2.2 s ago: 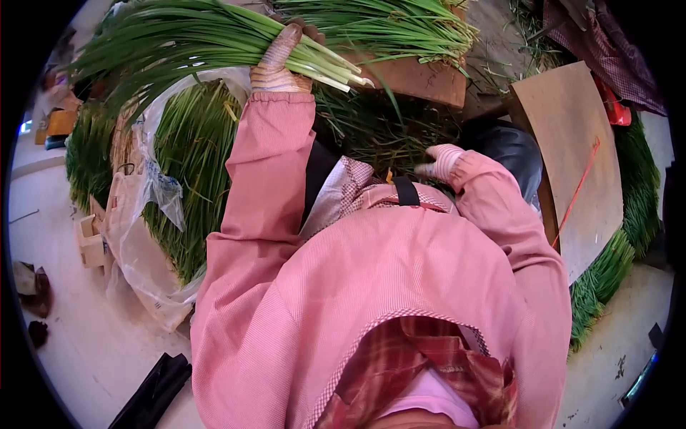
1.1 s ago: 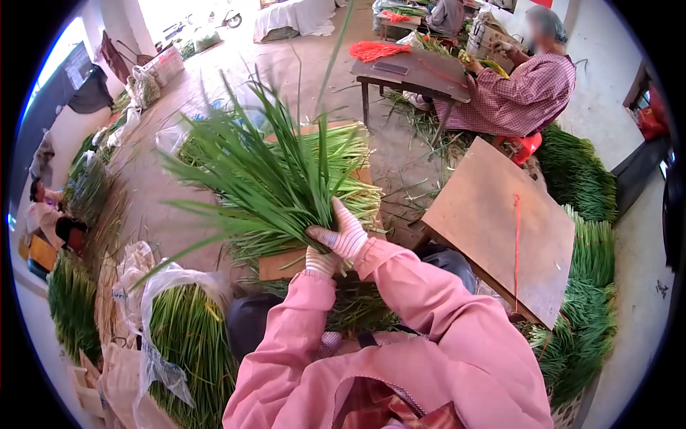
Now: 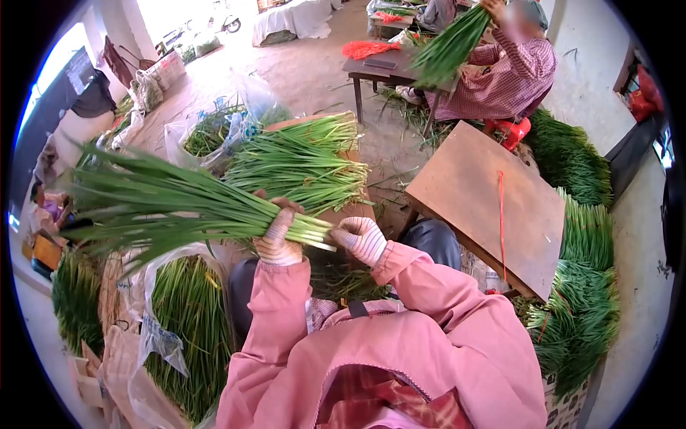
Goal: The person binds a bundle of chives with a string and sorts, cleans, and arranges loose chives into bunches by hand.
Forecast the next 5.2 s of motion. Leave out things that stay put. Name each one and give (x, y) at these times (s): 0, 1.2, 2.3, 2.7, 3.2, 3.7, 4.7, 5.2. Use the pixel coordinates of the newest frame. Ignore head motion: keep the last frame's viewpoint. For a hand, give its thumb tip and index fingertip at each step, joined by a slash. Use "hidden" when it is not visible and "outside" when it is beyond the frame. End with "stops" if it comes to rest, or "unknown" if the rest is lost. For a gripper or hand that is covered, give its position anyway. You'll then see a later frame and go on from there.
bunch of green chives: (204, 209) (280, 201) (487, 266) (517, 48) (467, 178) (487, 188) (498, 192) (507, 193)
left hand: (285, 211)/(259, 191) (331, 217)/(325, 199) (292, 200)/(288, 194) (297, 219)/(298, 214) (362, 226)/(359, 214) (508, 265)/(509, 261) (416, 196)/(415, 193) (476, 241)/(470, 249)
right hand: (333, 232)/(336, 241) (351, 242)/(344, 205) (566, 274)/(559, 255) (580, 128)/(584, 96) (500, 221)/(503, 209) (513, 234)/(516, 234) (525, 224)/(523, 229) (519, 215)/(507, 225)

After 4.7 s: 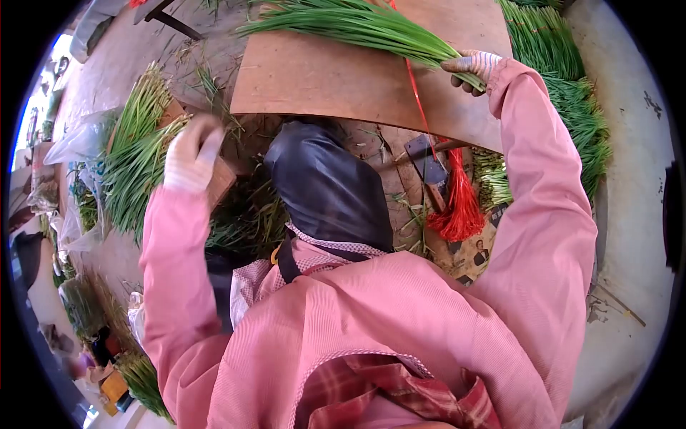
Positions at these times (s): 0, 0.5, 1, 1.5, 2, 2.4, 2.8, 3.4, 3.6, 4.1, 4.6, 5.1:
bunch of green chives: (370, 28) (368, 34) (267, 152) (325, 54) (283, 72) (222, 157) (212, 182) (192, 246) (166, 258) (179, 267) (170, 252) (58, 279)
left hand: (221, 137)/(221, 131) (331, 164)/(342, 163) (239, 120)/(258, 78) outside (258, 32)/(281, 13) (194, 140)/(211, 91) (175, 169)/(187, 144) (157, 237)/(161, 203) (139, 261)/(125, 224) (149, 261)/(141, 240) (154, 245)/(148, 221) (98, 251)/(77, 219)
right hand: (441, 62)/(443, 65) (412, 66)/(397, 86) (333, 169)/(322, 171) (294, 9)/outside (287, 46)/(276, 20) (226, 122)/(219, 112) (245, 213)/(222, 195) (184, 151)/(188, 138) (213, 234)/(212, 217) (224, 240)/(222, 232) (232, 256)/(223, 252) (172, 283)/(111, 207)

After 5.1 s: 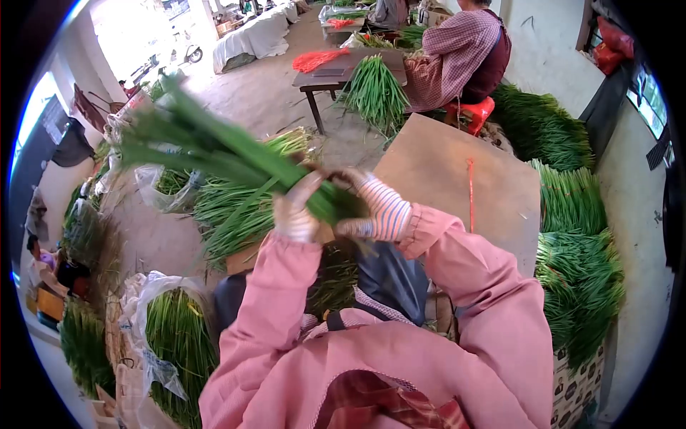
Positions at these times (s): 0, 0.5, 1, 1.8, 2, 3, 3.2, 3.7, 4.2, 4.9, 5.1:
bunch of green chives: (247, 159) (384, 127) (422, 144) (463, 174) (453, 183) (447, 178) (450, 176) (448, 169) (442, 173) (340, 171) (340, 171)
pile of loose chives: (236, 209) (236, 209) (236, 209) (236, 209) (236, 209) (236, 209) (236, 209) (236, 209) (236, 209) (266, 224) (255, 227)
left hand: (318, 177)/(303, 155) (420, 163)/(418, 160) (458, 170)/(458, 171) (468, 273)/(477, 259) (465, 266)/(471, 257) (425, 285)/(432, 277) (427, 280)/(432, 272) (432, 266)/(436, 258) (359, 263)/(362, 254) (292, 227)/(293, 227) (282, 220)/(288, 222)
right hand: (341, 229)/(337, 171) (419, 205)/(428, 162) (488, 198)/(487, 180) (494, 212)/(493, 193) (500, 216)/(495, 199) (483, 214)/(497, 192) (485, 213)/(498, 191) (488, 209)/(500, 188) (483, 188)/(488, 172) (290, 201)/(288, 186) (288, 220)/(280, 199)

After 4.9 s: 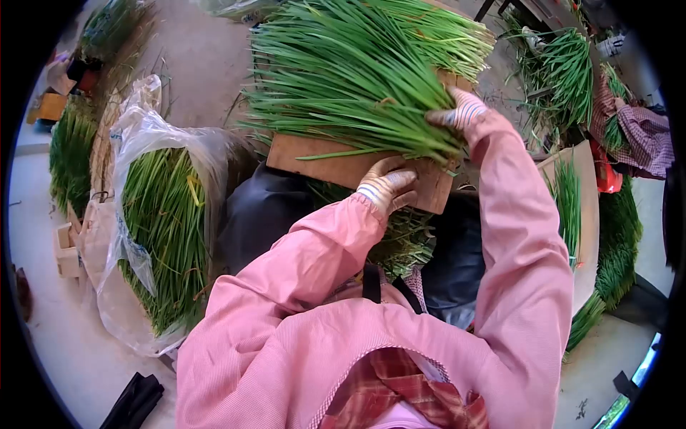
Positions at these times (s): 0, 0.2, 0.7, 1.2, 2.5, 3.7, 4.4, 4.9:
bunch of green chives: hidden hidden hidden hidden hidden (317, 163) (357, 169) (340, 175)
pile of loose chives: (354, 97) (334, 99) (329, 110) (350, 102) (359, 118) stops
left hand: (415, 175)/(408, 160) (411, 159)/(408, 152) (397, 160)/(393, 154) (377, 152)/(366, 140) (367, 210)/(366, 199) (327, 130)/(336, 137) (371, 149)/(381, 158) (376, 186)/(374, 175)
right hand: (428, 120)/(431, 90) (413, 152)/(421, 113) (407, 172)/(424, 113) (425, 123)/(427, 111) (423, 211)/(417, 201) (423, 219)/(415, 215) (405, 257)/(392, 222) (377, 234)/(371, 223)

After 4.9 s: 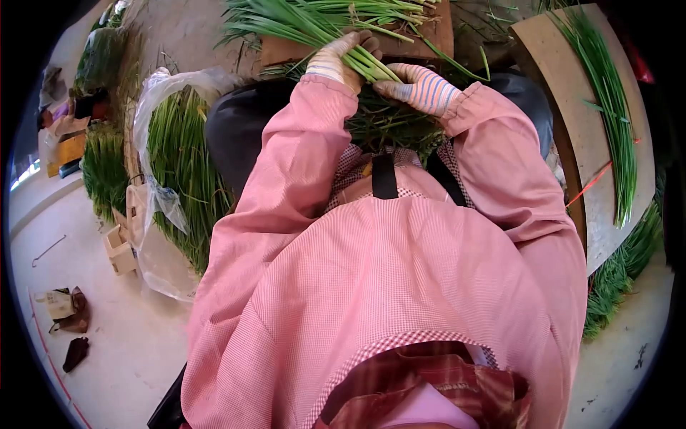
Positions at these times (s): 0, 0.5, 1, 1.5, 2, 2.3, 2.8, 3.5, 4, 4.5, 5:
bunch of green chives: (316, 34) (290, 55) (277, 54) (201, 86) (136, 147) (182, 106) (253, 70) (256, 45) (221, 55) (222, 53) (296, 49)
left hand: (355, 33)/(355, 29) (335, 38)/(331, 31) (321, 49)/(315, 35) (210, 57)/(216, 50) (141, 118)/(151, 106) (195, 77)/(204, 92) (276, 51)/(284, 50) (289, 44)/(311, 30) (269, 34)/(270, 25) (265, 36)/(276, 30) (336, 54)/(342, 62)
right hand: (376, 82)/(372, 78) (416, 78)/(408, 65) (386, 90)/(388, 80) (421, 116)/(433, 112) (441, 142)/(449, 134) (396, 108)/(400, 90) outside unknown

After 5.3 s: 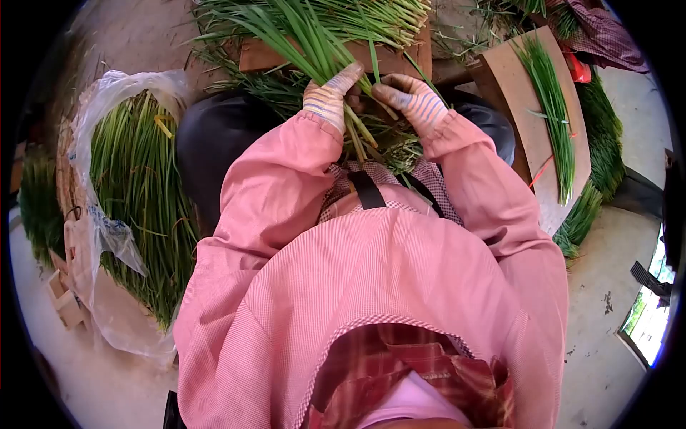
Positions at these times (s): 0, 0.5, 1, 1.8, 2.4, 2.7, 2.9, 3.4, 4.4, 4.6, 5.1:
bunch of green chives: (311, 56) (217, 58) (241, 38) (236, 28) (325, 56) (314, 56) (290, 54) (306, 52) (270, 61) (281, 69) (278, 61)
left hand: (356, 66)/(349, 74) (269, 39)/(265, 43) (289, 40)/(290, 26) (302, 34)/(303, 25) (355, 70)/(354, 78) (345, 69)/(344, 75) (327, 62)/(323, 67) (342, 75)/(338, 70) (309, 58)/(308, 58) (324, 69)/(324, 69) (310, 64)/(311, 61)
right hand: (374, 92)/(372, 89) (403, 129)/(410, 121) (412, 27)/(416, 18) (472, 1)/(469, 3) (371, 103)/(367, 103) (358, 79)/(353, 78) (354, 88)/(356, 83) (364, 67)/(366, 35) (363, 51)/(356, 54) (364, 59)/(360, 59) (367, 39)/(366, 36)

